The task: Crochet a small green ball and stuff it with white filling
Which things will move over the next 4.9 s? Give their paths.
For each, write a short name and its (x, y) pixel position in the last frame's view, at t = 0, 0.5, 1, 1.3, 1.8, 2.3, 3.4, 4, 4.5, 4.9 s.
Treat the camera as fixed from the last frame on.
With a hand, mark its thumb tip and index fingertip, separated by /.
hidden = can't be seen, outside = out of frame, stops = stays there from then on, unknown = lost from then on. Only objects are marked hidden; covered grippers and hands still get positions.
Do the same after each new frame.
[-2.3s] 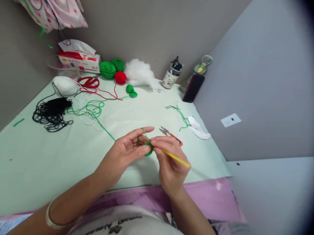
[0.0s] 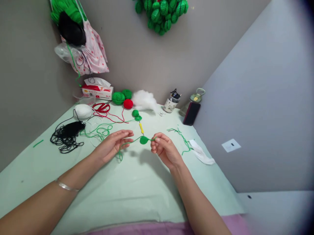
small green crochet piece with yarn tail: (144, 140) (141, 147) (140, 149) (139, 148) (137, 145) (136, 147) (136, 144) (138, 147) (138, 148) (136, 144)
left hand: (131, 134)/(132, 133) (145, 148)/(144, 145) (142, 149)/(140, 150) (142, 150)/(141, 147) (141, 149)/(137, 144) (138, 150)/(138, 146) (138, 145)/(134, 141) (141, 150)/(138, 146) (140, 148)/(137, 145) (139, 145)/(135, 143)
right hand: (154, 139)/(154, 139) (151, 142)/(150, 142) (151, 142)/(152, 143) (151, 147)/(153, 149) (150, 141)/(150, 137) (143, 147)/(143, 152) (149, 142)/(149, 140) (143, 147)/(143, 147) (161, 137)/(160, 137) (156, 137)/(157, 135)

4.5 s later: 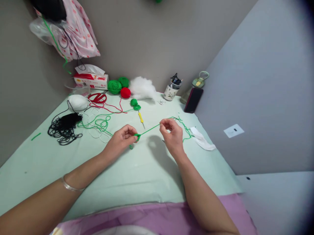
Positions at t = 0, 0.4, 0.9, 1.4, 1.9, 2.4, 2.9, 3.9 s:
small green crochet piece with yarn tail: (137, 137) (135, 133) (137, 136) (133, 131) (136, 133) (145, 125) (138, 134) (133, 132)
left hand: (139, 137)/(136, 135) (137, 133)/(134, 132) (141, 138)/(137, 135) (135, 131)/(133, 129) (137, 133)/(137, 127) (142, 141)/(141, 145) (139, 134)/(137, 134) (132, 131)/(131, 131)
right hand: (160, 125)/(160, 125) (155, 125)/(156, 123) (140, 136)/(142, 139) (161, 125)/(160, 128) (138, 137)/(135, 145) (148, 127)/(145, 133) (135, 140)/(136, 148) (152, 135)/(148, 131)

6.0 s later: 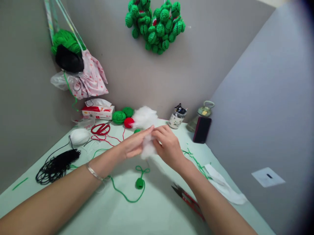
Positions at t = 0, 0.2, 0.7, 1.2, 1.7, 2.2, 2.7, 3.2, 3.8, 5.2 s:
small green crochet piece with yarn tail: (140, 183) (140, 183) (137, 185) (144, 188) (144, 177) (141, 180) (140, 182) (141, 184) hidden (140, 179)
tuft of white filling: (149, 146) (126, 140) (115, 168) (115, 183) (125, 185) (126, 191) (129, 181) (123, 188) (140, 187) (129, 192)
right hand: (154, 137)/(148, 137) (152, 148)/(145, 141) (143, 176)/(138, 180) (154, 172)/(144, 167) (145, 181)/(144, 165) (140, 185)/(140, 165) (155, 169)/(154, 168) (144, 186)/(144, 183) (144, 187)/(145, 181) (134, 190)/(144, 182)

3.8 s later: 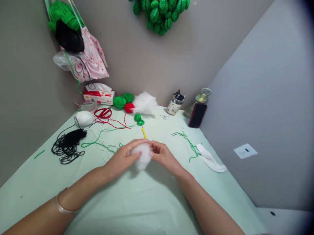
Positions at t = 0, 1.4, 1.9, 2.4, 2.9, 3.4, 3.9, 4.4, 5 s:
small green crochet piece with yarn tail: hidden (142, 148) (144, 150) (144, 148) (145, 153) (146, 160) (147, 152) (149, 148) (153, 143)
tuft of white filling: (142, 155) (133, 159) (134, 159) (135, 160) (134, 162) (138, 153) (140, 153) (137, 151) (136, 143)
left hand: (142, 153)/(149, 141) (144, 151)/(140, 150) (145, 152)/(141, 153) (144, 150)/(140, 152) (144, 147)/(141, 147) (146, 149)/(146, 148) (144, 146)/(143, 143) (146, 148)/(143, 141) (138, 146)/(138, 136)
right hand: (145, 155)/(146, 151) (138, 156)/(145, 152) (145, 151)/(146, 152) (146, 151)/(145, 154) (147, 155)/(146, 158) (148, 157)/(146, 158) (149, 150)/(147, 146) (149, 149)/(148, 147) (154, 144)/(151, 142)

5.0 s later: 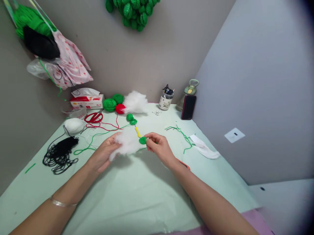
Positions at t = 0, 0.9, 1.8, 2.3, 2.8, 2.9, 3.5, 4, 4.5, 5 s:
small green crochet piece with yarn tail: (143, 140) hidden hidden (138, 143) (136, 145) (134, 145) (137, 144) (136, 145) (133, 148) (136, 144)
tuft of white filling: (127, 143) (133, 153) (131, 155) (132, 157) (134, 161) (133, 162) (134, 163) (135, 165) (131, 167) (133, 163)
left hand: (129, 146)/(128, 136) (130, 154)/(133, 147) (133, 152)/(129, 147) (132, 139)/(135, 146) (137, 151)/(133, 148) (136, 152)/(131, 148) (139, 148)/(134, 150) (138, 148)/(134, 149) (135, 148)/(128, 149) (136, 143)/(133, 147)
right hand: (145, 141)/(143, 140) (140, 151)/(137, 154) (135, 154)/(137, 152) (141, 152)/(141, 151) (141, 153)/(140, 151) (139, 153)/(138, 151) (142, 151)/(140, 149) (140, 151)/(140, 150) (139, 159)/(133, 151) (141, 150)/(141, 148)

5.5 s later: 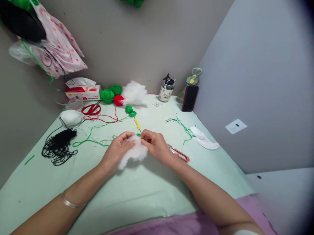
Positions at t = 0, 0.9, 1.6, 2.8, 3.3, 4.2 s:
small green crochet piece with yarn tail: (139, 135) (139, 134) (135, 138) (137, 135) (135, 137) (131, 138)
tuft of white filling: (134, 151) (134, 151) (132, 161) (134, 155) (132, 159) (129, 158)
right hand: (143, 141)/(143, 143) (143, 139)/(144, 141) (138, 143)/(140, 144) (142, 141)/(142, 144) (140, 143)/(141, 145) (137, 145)/(134, 147)

